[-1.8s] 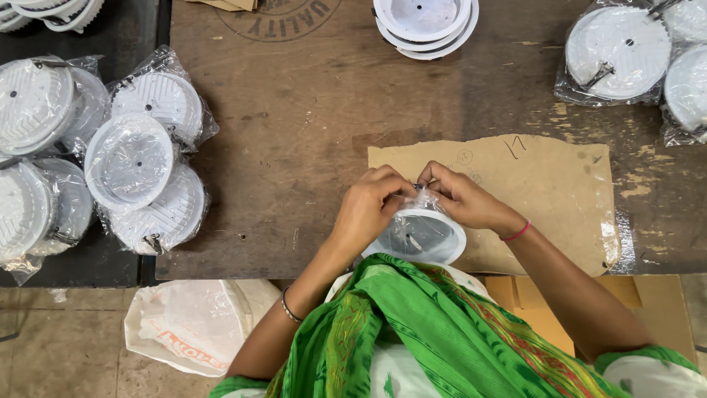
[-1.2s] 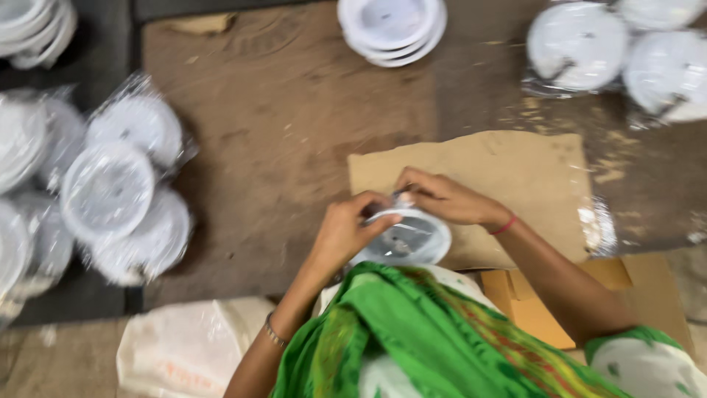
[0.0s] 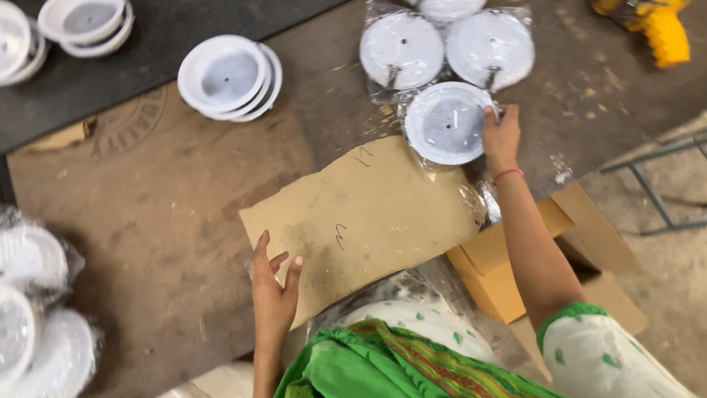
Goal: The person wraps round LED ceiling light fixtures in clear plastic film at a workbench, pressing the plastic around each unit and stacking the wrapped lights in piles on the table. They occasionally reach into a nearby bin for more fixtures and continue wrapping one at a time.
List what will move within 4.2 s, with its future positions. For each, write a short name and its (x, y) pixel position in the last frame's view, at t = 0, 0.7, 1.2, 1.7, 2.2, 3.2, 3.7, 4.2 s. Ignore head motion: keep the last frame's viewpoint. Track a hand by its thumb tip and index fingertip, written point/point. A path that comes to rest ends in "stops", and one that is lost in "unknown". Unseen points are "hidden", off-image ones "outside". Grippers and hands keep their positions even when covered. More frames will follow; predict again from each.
clear plastic bag: hidden hidden hidden hidden outside (249, 288) (263, 274) (237, 263)
left hand: (299, 260)/(264, 235) (265, 352)/(250, 347) (241, 387)/(235, 387) outside outside (162, 321)/(168, 313) (210, 237)/(216, 237) (212, 201)/(229, 209)
right hand: (488, 107)/(499, 108) (242, 301)/(231, 292) (217, 320)/(188, 301) (257, 295)/(227, 271) (225, 330)/(194, 307) (313, 268)/(322, 264) (258, 227)/(251, 208) (268, 222)/(250, 214)

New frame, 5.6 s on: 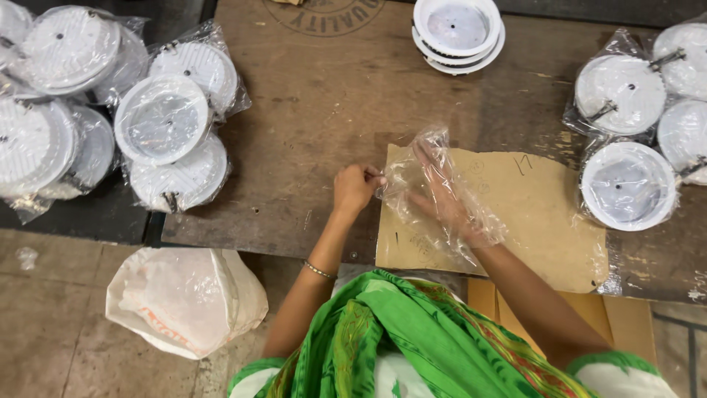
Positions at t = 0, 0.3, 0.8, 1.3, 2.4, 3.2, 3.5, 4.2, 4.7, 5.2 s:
round white light fixture: (456, 23) (456, 23) (456, 23) (456, 23) (454, 22) (457, 205) (442, 193) (421, 180) (401, 167) (403, 167)
clear plastic bag: (440, 197) (404, 167) (360, 149) (370, 151) (369, 149) (364, 148) (364, 148) (364, 148) (402, 170) (406, 171)
left hand: (384, 176)/(376, 174) (344, 166)/(335, 166) (279, 150)/(267, 141) (379, 153)/(359, 123) (396, 158)/(366, 122) (409, 171)/(410, 146) (424, 175)/(427, 159) (441, 175)/(448, 156) (461, 243)/(474, 207) (418, 205)/(443, 186)
right hand: (404, 199)/(425, 145) (392, 180)/(401, 128) (389, 200)/(399, 136) (427, 183)/(454, 140) (451, 67)/(453, 57) (491, 170)/(477, 176) (476, 168)/(453, 172) (457, 189)/(445, 178) (442, 182)/(432, 169) (441, 186)/(432, 179)

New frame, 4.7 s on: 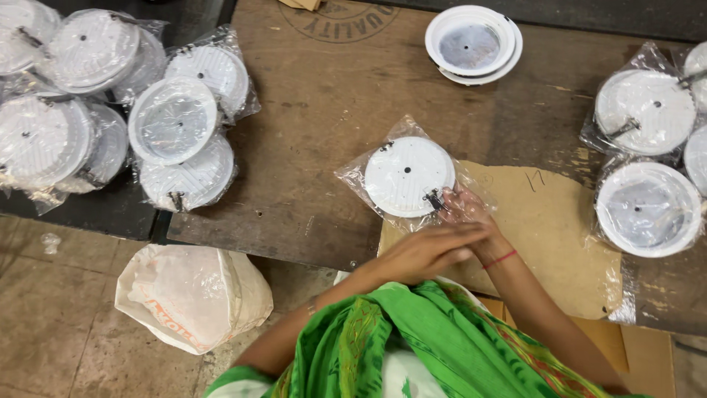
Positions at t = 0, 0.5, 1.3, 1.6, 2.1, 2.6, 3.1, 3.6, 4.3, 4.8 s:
round white light fixture: (409, 177) (409, 177) (424, 237) (430, 243) (438, 244) stops
clear plastic bag: (409, 179) (412, 182) (424, 210) (433, 213) (439, 222) (441, 233) (442, 228) (446, 237) (451, 238) (440, 238)
left hand: (464, 259)/(480, 223) (424, 216)/(450, 199) (399, 172)/(406, 170) (405, 174)/(414, 175) (417, 164)/(433, 163) (439, 204)/(451, 177) (407, 208)/(395, 161) (444, 211)/(445, 200) (484, 235)/(458, 199) (438, 207)/(435, 192)
right hand: (450, 193)/(442, 180) (449, 198)/(440, 191) (459, 190)/(442, 185) (461, 198)/(447, 189) (454, 212)/(440, 194) (449, 219)/(441, 202) (450, 217)/(434, 192) (448, 218)/(437, 198) (452, 228)/(435, 195) (445, 218)/(434, 198)

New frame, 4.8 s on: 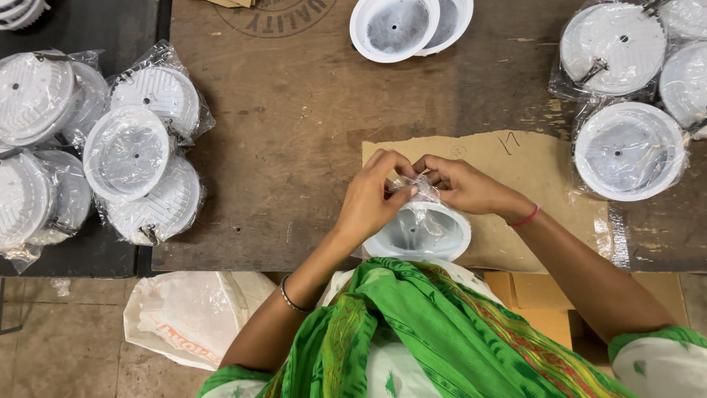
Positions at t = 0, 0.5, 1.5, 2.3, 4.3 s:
round white light fixture: (418, 232) (420, 230) (417, 232) (525, 185) hidden
clear plastic bag: (418, 221) (420, 221) (417, 227) (522, 177) hidden
left hand: (411, 190)/(405, 175) (401, 194)/(422, 174) (385, 212)/(389, 205) (456, 150)/(466, 150) (242, 245)/(213, 242)
right hand: (424, 198)/(410, 179) (425, 197)/(412, 176) (421, 214)/(409, 200) (519, 247)/(502, 228) (375, 160)/(368, 156)

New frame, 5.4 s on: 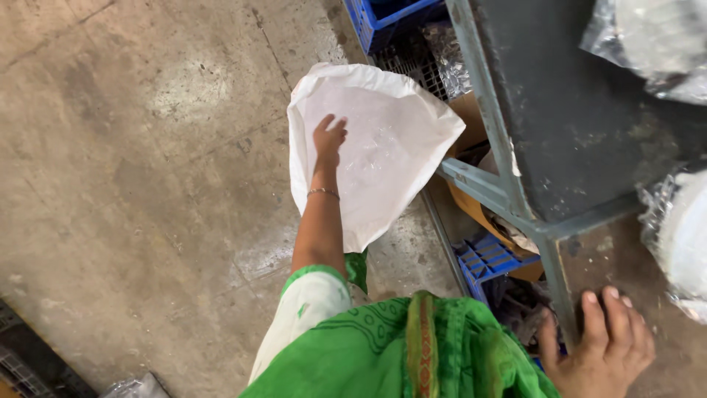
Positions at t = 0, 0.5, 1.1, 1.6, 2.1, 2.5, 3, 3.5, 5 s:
clear plastic bag: hidden (357, 181) outside outside (698, 377) (697, 342) (672, 329) outside (678, 384)
left hand: (349, 115)/(338, 110) (350, 202)/(342, 184) outside outside (667, 344)/outside (655, 282)/outside (698, 333)/outside outside outside
right hand: (549, 309)/(591, 292) (525, 289)/(572, 261) outside/(638, 377) outside (664, 384)/outside (627, 388)/outside outside outside outside

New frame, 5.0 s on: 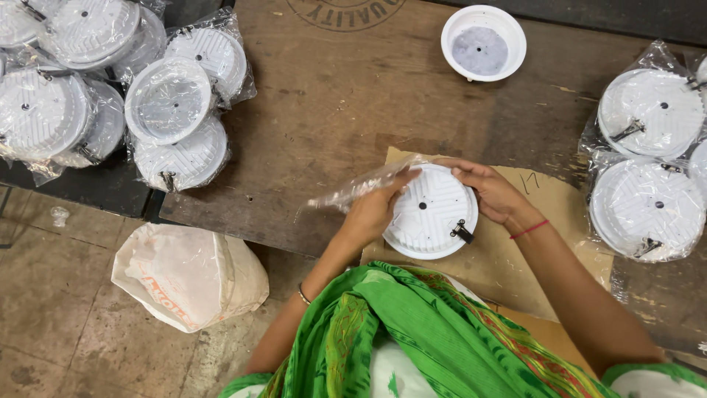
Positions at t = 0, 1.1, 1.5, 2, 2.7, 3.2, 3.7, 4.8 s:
round white light fixture: (430, 211) (414, 179) (379, 175) (365, 155) (362, 151) (364, 146) (420, 226) (425, 239)
clear plastic bag: (362, 188) (361, 148) (346, 150) (376, 159) (375, 156) (375, 147) (423, 198) (438, 224)
left hand: (396, 195)/(412, 174) (394, 210)/(395, 199) (388, 215)/(388, 206) (371, 234)/(364, 194) (387, 210)/(398, 155) (387, 168)/(403, 151) (395, 169)/(408, 171) (431, 184)/(447, 164)
right hand: (454, 170)/(437, 164) (451, 187)/(447, 173) (417, 197)/(410, 175) (403, 184)/(402, 163) (401, 185)/(405, 164) (469, 173)/(466, 164) (463, 187)/(448, 180) (458, 209)/(440, 196)

